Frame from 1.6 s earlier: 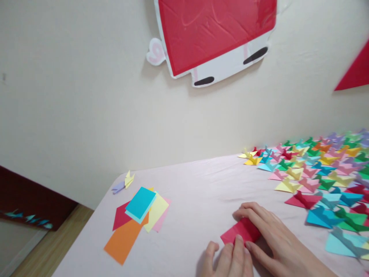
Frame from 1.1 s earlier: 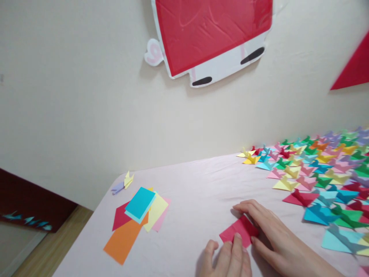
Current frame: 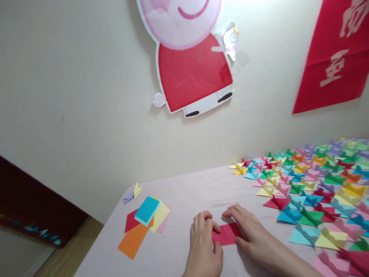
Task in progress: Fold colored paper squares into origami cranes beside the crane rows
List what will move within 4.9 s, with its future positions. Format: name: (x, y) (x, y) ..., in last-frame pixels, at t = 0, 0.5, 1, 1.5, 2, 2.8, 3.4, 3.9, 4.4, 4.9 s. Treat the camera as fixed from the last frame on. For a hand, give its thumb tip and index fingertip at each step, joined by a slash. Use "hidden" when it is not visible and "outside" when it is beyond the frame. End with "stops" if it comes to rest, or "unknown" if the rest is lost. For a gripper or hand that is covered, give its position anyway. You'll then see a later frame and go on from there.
red origami paper: (227, 235) (226, 235) (228, 239) (233, 220) (219, 215) (222, 207) (223, 221) (221, 213) (222, 217) (222, 217)
left hand: (211, 251)/(219, 235) (214, 251)/(215, 225) (218, 252)/(219, 240) (228, 230)/(224, 226) (210, 205)/(201, 196) (221, 217)/(215, 203) (219, 212)/(217, 208) (215, 210)/(208, 197) (223, 218)/(213, 199) (227, 219)/(224, 211)
right hand: (244, 242)/(224, 223) (247, 242)/(228, 224) (245, 251)/(230, 240) (230, 220)/(231, 224) (232, 211)/(237, 220) (232, 212)/(229, 212) (231, 212)/(226, 203) (232, 211)/(234, 207) (231, 212)/(229, 211) (229, 214)/(229, 217)

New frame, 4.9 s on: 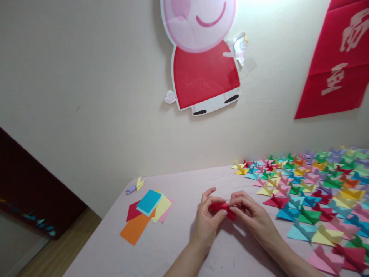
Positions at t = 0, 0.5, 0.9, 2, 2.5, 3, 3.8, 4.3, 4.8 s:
red origami paper: (223, 209) (222, 206) (224, 210) (224, 210) (226, 201) (230, 205) (229, 206) (227, 211) (227, 213)
left hand: (228, 211)/(225, 204) (223, 204)/(221, 204) (224, 206)/(224, 207) (221, 204)/(220, 207) (223, 204)/(224, 210) (222, 208)/(227, 211) (223, 207)/(228, 209) (223, 206)/(225, 209) (227, 209)/(226, 210)
right hand: (231, 206)/(230, 210) (231, 207)/(230, 201) (232, 206)/(234, 205) (229, 207)/(230, 209) (232, 212)/(232, 216) (233, 208)/(227, 203) (229, 208)/(227, 208) (229, 206)/(234, 211) (228, 207)/(231, 212)

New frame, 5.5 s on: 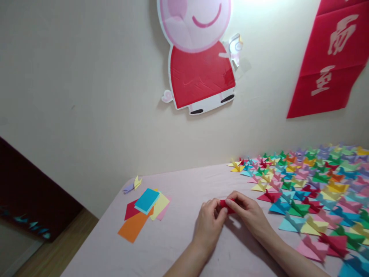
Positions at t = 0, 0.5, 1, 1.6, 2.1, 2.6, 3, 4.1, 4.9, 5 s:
red origami paper: (227, 206) (225, 226) (227, 227) (228, 226) (225, 226) stops
left hand: (225, 209)/(225, 214) (218, 229)/(219, 233) (230, 255)/(228, 238) (229, 260)/(227, 230) (226, 254)/(226, 237) (227, 250)/(224, 239) (227, 246)/(224, 235) (231, 250)/(228, 234) stops
right hand: (225, 200)/(229, 207) (222, 213)/(224, 220) (227, 212)/(222, 215) (250, 235)/(226, 221) (229, 224)/(231, 233) (230, 222)/(231, 227) (229, 221)/(231, 227) (229, 220)/(230, 226) (234, 226)/(227, 220) (234, 226)/(227, 220)

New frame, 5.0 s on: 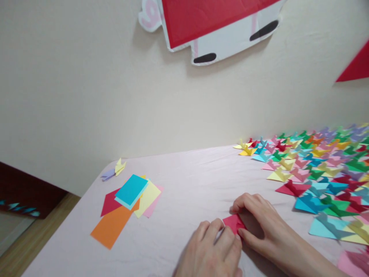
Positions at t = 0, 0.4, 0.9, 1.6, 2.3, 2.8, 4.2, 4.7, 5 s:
red origami paper: (234, 225) (238, 227) (235, 232) stops
left hand: (243, 262)/(238, 238) (244, 266)/(237, 237) (241, 268)/(238, 231) (230, 251)/(229, 239) (228, 238)/(228, 244) (224, 239)/(228, 244) (218, 232)/(224, 231) stops
right hand: (246, 227)/(237, 220) (250, 222)/(237, 219) (247, 213)/(242, 213) (246, 230)/(239, 232) (237, 236)/(239, 247) (236, 237)/(237, 246) (239, 232)/(239, 239) (238, 234)/(238, 239) (246, 235)/(237, 239)

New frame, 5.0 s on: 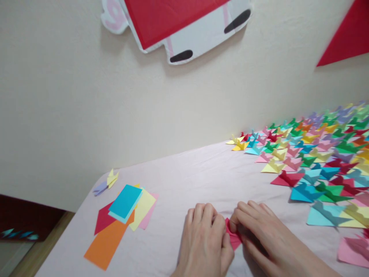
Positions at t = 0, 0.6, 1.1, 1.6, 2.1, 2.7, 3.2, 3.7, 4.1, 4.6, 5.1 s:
red origami paper: (232, 234) (228, 233) (229, 236) (228, 236) (229, 236) (237, 229) (241, 236) (237, 235) stops
left hand: (215, 235)/(224, 233) (220, 239)/(225, 234) (212, 247)/(224, 235) (218, 242)/(227, 228) (220, 242)/(229, 238) (216, 236)/(230, 230) (225, 237)/(232, 235) (234, 247)/(237, 253) (230, 247)/(234, 255) (236, 249)/(240, 250) (236, 248)/(241, 249)
right hand: (244, 234)/(236, 240) (234, 235)/(234, 241) (241, 233)/(237, 241) (242, 233)/(236, 239) (233, 236)/(232, 231) (242, 224)/(239, 235) (261, 239)/(243, 242) (246, 235)/(254, 249) (245, 230)/(251, 242) stops

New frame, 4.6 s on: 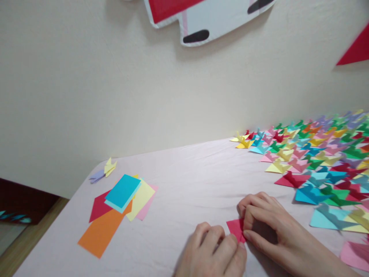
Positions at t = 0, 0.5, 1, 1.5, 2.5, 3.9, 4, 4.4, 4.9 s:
red origami paper: (236, 231) (236, 231) (239, 231) (239, 230) (238, 229) (223, 230) stops
left hand: (238, 246)/(241, 247) (237, 245)/(242, 246) (238, 246)/(240, 245) (238, 249)/(241, 247) (243, 254)/(244, 241) (217, 231)/(220, 240) (214, 229)/(218, 238) (210, 227)/(215, 232) (210, 229)/(216, 230)
right hand: (245, 227)/(253, 238) (245, 227)/(252, 237) (248, 229)/(242, 230) (248, 230)/(243, 229) (254, 218)/(247, 215) (235, 233)/(234, 244) (235, 233)/(234, 244) (229, 225)/(231, 235) (229, 224)/(232, 233)

